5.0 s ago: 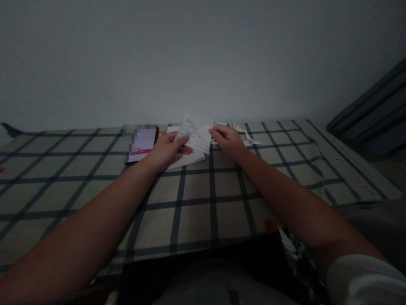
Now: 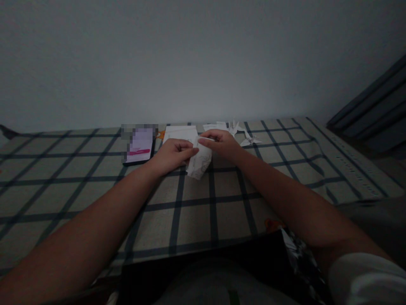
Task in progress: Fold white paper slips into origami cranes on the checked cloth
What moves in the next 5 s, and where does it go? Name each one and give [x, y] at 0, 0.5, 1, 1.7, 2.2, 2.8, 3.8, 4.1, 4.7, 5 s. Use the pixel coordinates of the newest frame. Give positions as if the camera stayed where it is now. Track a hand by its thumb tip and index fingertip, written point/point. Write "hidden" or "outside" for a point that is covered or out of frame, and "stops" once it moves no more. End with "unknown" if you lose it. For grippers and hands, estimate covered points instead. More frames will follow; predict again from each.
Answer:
white printed paper slip: [200, 158] [198, 151] [199, 153] [198, 151] [198, 149] [198, 144] [198, 145] [195, 142] [195, 139] [195, 138]
left hand: [199, 151]/[192, 159] [194, 146]/[190, 154] [194, 142]/[190, 150] [195, 143]/[193, 151] [192, 140]/[188, 149] [197, 148]/[188, 154] [197, 149]/[193, 154] [194, 146]/[191, 150] [194, 143]/[192, 149] [199, 147]/[198, 146]
right hand: [198, 140]/[198, 140] [200, 137]/[209, 143] [199, 140]/[206, 144] [203, 131]/[210, 143] [199, 141]/[207, 147] [200, 138]/[207, 144] [199, 142]/[209, 147] [198, 143]/[205, 146] [198, 146]/[208, 150] [200, 144]/[208, 148]

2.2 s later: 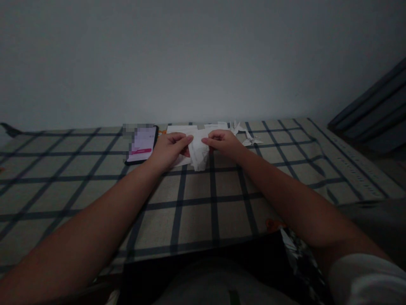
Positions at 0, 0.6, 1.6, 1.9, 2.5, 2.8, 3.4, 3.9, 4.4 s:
white printed paper slip: [199, 149] [200, 143] [199, 145] [196, 141] [197, 139] [197, 137] [196, 137] [192, 137] [191, 138]
left hand: [194, 139]/[189, 148] [198, 148]/[190, 154] [198, 149]/[194, 154] [195, 146]/[192, 150] [196, 143]/[193, 149] [201, 147]/[199, 145] [202, 150]/[198, 150] [197, 146]/[197, 149] [196, 141]/[194, 146]

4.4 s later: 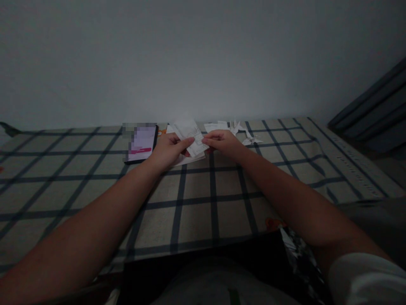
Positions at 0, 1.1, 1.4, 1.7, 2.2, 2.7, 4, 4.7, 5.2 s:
white printed paper slip: [190, 137] [200, 128] [199, 128] [198, 133] [197, 133] [196, 135] [188, 128] [196, 135] [197, 133]
left hand: [196, 141]/[194, 145] [201, 144]/[195, 145] [198, 145]/[192, 145] [193, 141]/[191, 133] [200, 146]/[196, 148] [201, 146]/[195, 146] [197, 140]/[192, 138] [200, 148]/[196, 147] [196, 147]/[192, 149]
right hand: [200, 142]/[201, 144] [204, 138]/[207, 138] [202, 140]/[204, 140] [202, 142]/[205, 144] [200, 143]/[203, 145] [200, 147]/[203, 149] [203, 137]/[206, 144] [198, 147]/[201, 152] [201, 143]/[205, 149]

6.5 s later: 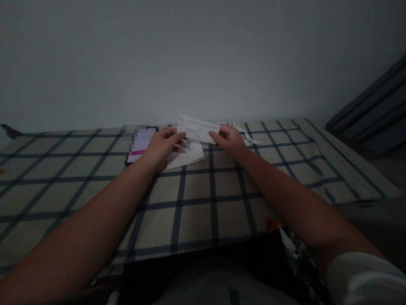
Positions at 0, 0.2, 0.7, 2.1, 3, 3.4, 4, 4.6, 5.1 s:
white printed paper slip: [199, 130] [194, 130] [198, 141] [189, 138] [192, 138] [198, 136] [195, 135] [196, 155] [197, 154]
left hand: [188, 135]/[184, 137] [186, 126]/[188, 130] [191, 132]/[185, 122] [184, 135]/[182, 123] [191, 144]/[192, 133] [187, 132]/[198, 134] [195, 140]/[195, 133] [199, 146]/[199, 148] [199, 147]/[199, 150]
right hand: [207, 133]/[209, 136] [206, 138]/[209, 141] [197, 156]/[196, 137] [211, 140]/[200, 142] [205, 147]/[203, 145] unknown

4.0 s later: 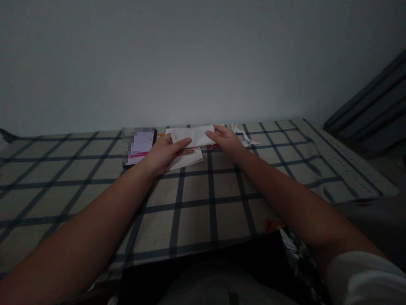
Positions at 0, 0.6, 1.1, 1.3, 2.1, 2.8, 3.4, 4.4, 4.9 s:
white printed paper slip: [193, 136] [194, 156] [195, 155] [196, 155] [195, 151] [194, 155] [194, 155] [193, 146] [191, 142]
left hand: [194, 141]/[193, 135] [197, 148]/[198, 150] [197, 148]/[197, 152] [198, 150]/[196, 155] [196, 150]/[182, 155] [194, 145]/[191, 153] [193, 145]/[191, 153] [194, 148]/[186, 156] [191, 144]/[188, 152]
right hand: [204, 133]/[205, 132] [200, 143]/[204, 147] [201, 141]/[203, 147] [201, 141]/[203, 146] [202, 136]/[204, 141] [198, 140]/[201, 143] [200, 136]/[206, 143] [199, 142]/[203, 147] [198, 143]/[200, 146]

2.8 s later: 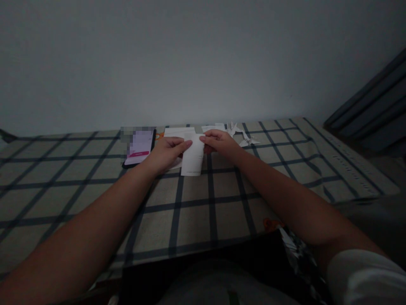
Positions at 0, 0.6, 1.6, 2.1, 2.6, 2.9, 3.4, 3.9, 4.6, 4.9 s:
white printed paper slip: [193, 154] [194, 154] [193, 145] [190, 141] [188, 143] [188, 147] [185, 144] [180, 140] [188, 147] [189, 148]
left hand: [193, 144]/[190, 152] [192, 144]/[190, 153] [194, 147]/[186, 156] [191, 144]/[187, 151] [195, 149]/[193, 148] [196, 149]/[194, 141] [194, 143]/[189, 138] [190, 139]/[185, 135] [195, 148]/[192, 145] [196, 150]/[192, 150]

